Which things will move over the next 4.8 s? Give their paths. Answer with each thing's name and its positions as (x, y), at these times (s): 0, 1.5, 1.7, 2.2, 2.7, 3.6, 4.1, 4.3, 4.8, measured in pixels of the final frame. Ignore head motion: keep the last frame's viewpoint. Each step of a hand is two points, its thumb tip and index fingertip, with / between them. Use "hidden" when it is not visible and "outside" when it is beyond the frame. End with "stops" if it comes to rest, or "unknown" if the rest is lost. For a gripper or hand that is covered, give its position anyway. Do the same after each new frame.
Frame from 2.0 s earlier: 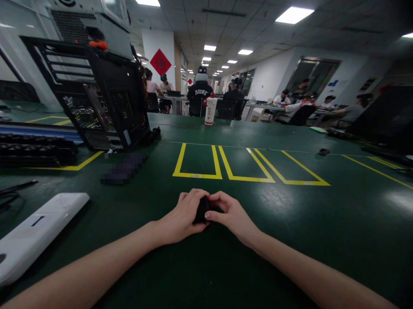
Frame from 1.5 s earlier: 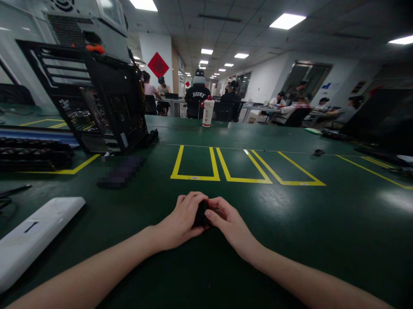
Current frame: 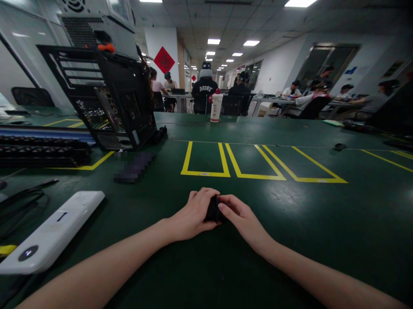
right hand: (221, 205)/(217, 201) (220, 208)/(216, 202) (220, 217)/(219, 204) (221, 215)/(220, 203) (220, 212)/(218, 202) (220, 207)/(219, 199) (220, 208)/(220, 200) (220, 211)/(218, 201) (221, 206)/(218, 198)

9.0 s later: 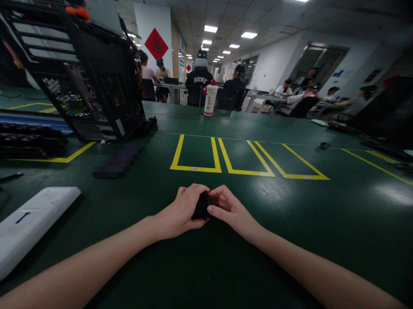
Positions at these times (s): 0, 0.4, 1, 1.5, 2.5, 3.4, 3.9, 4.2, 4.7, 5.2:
right hand: (209, 209)/(209, 199) (209, 213)/(207, 199) (209, 219)/(209, 202) (209, 217)/(209, 201) (209, 212)/(209, 199) (209, 209)/(209, 200) (211, 210)/(207, 200) (210, 207)/(207, 194) (210, 215)/(208, 201) (210, 211)/(206, 197)

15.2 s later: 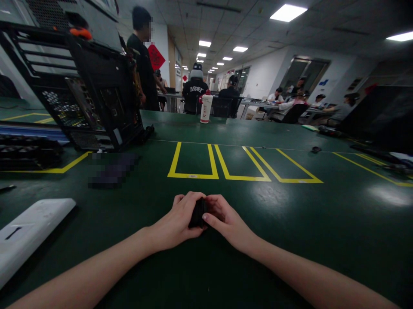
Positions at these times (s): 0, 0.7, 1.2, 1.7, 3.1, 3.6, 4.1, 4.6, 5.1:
right hand: (205, 216)/(203, 202) (205, 221)/(204, 206) (205, 221)/(203, 207) (205, 216)/(203, 205) (205, 219)/(206, 208) stops

